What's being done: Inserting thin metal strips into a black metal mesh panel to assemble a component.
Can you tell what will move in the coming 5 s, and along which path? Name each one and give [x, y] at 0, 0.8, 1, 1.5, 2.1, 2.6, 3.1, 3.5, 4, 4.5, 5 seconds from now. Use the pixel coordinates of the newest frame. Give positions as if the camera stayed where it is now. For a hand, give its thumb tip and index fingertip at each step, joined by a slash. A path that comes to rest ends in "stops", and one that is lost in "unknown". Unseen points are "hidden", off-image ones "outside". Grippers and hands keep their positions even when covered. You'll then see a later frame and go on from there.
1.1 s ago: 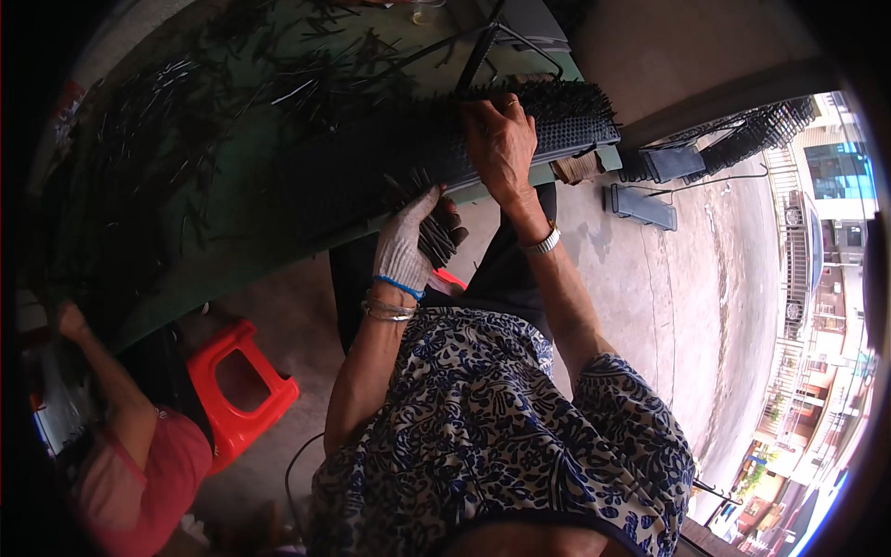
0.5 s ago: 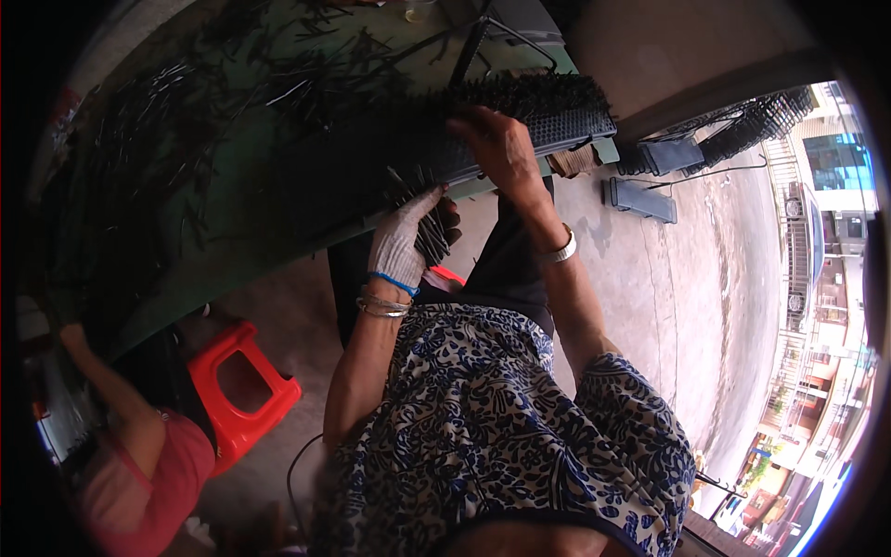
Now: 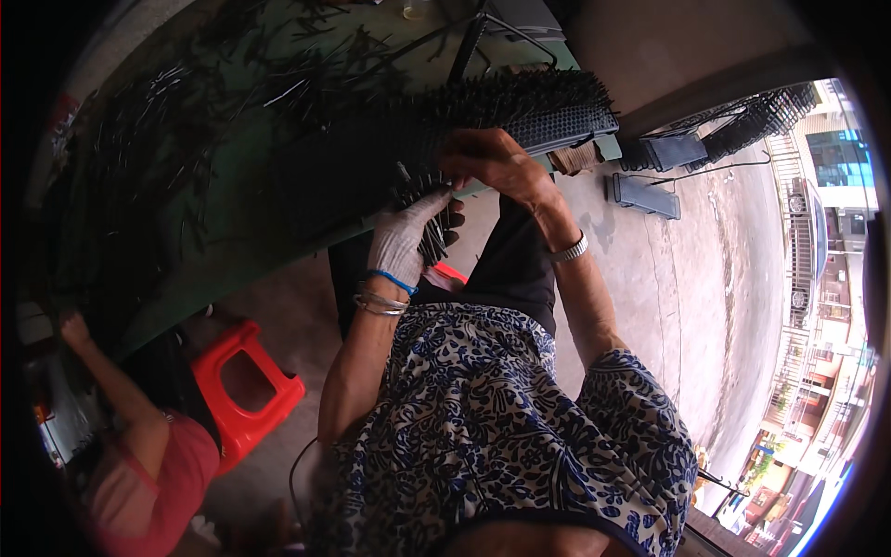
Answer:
thin dark metal strip: [440, 178] [485, 105] [489, 104] hidden hidden hidden hidden hidden hidden hidden hidden
thin dark metal strip: hidden hidden hidden hidden [444, 200] [457, 148] [456, 85] [450, 91] [448, 87] hidden hidden
thin dark metal strip: hidden hidden hidden hidden hidden hidden hidden hidden hidden [439, 183] [471, 96]
left hand: [443, 188]/[446, 187] [430, 189]/[439, 190] [433, 188]/[440, 189] [440, 193]/[449, 193] [438, 187]/[443, 189] [424, 182]/[428, 183] [429, 193]/[437, 194] [427, 191]/[435, 194] [419, 186]/[431, 188] [430, 188]/[441, 186] [435, 183]/[442, 185]
right hand: [447, 164]/[441, 162] [475, 118]/[477, 112] [472, 118]/[470, 105] [448, 176]/[444, 169] [446, 170]/[443, 170] [469, 129]/[465, 130] [455, 89]/[462, 90] [450, 91]/[456, 91] [433, 105]/[429, 90] [436, 167]/[431, 167] [467, 93]/[470, 95]

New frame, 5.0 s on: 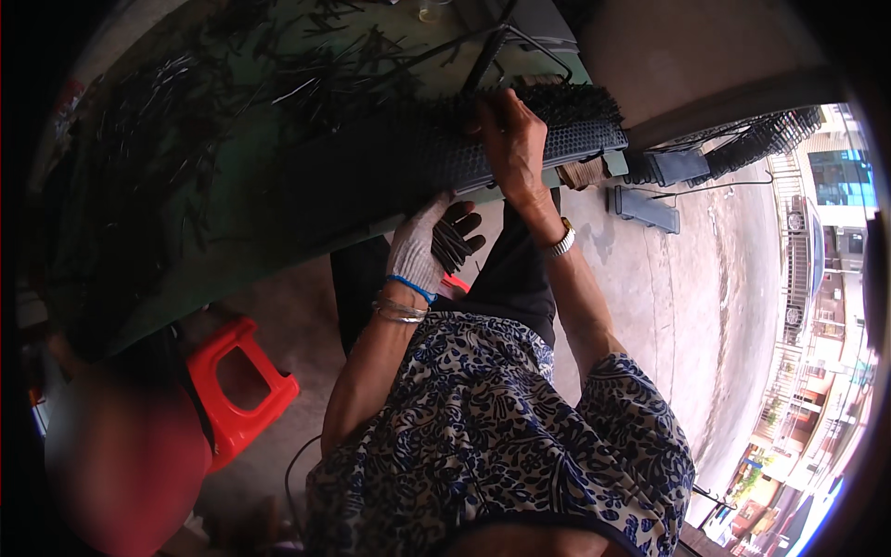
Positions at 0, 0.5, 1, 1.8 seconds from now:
right hand: [482, 105]/[485, 106] [476, 102]/[480, 101] [454, 109]/[456, 100] [453, 109]/[459, 102]

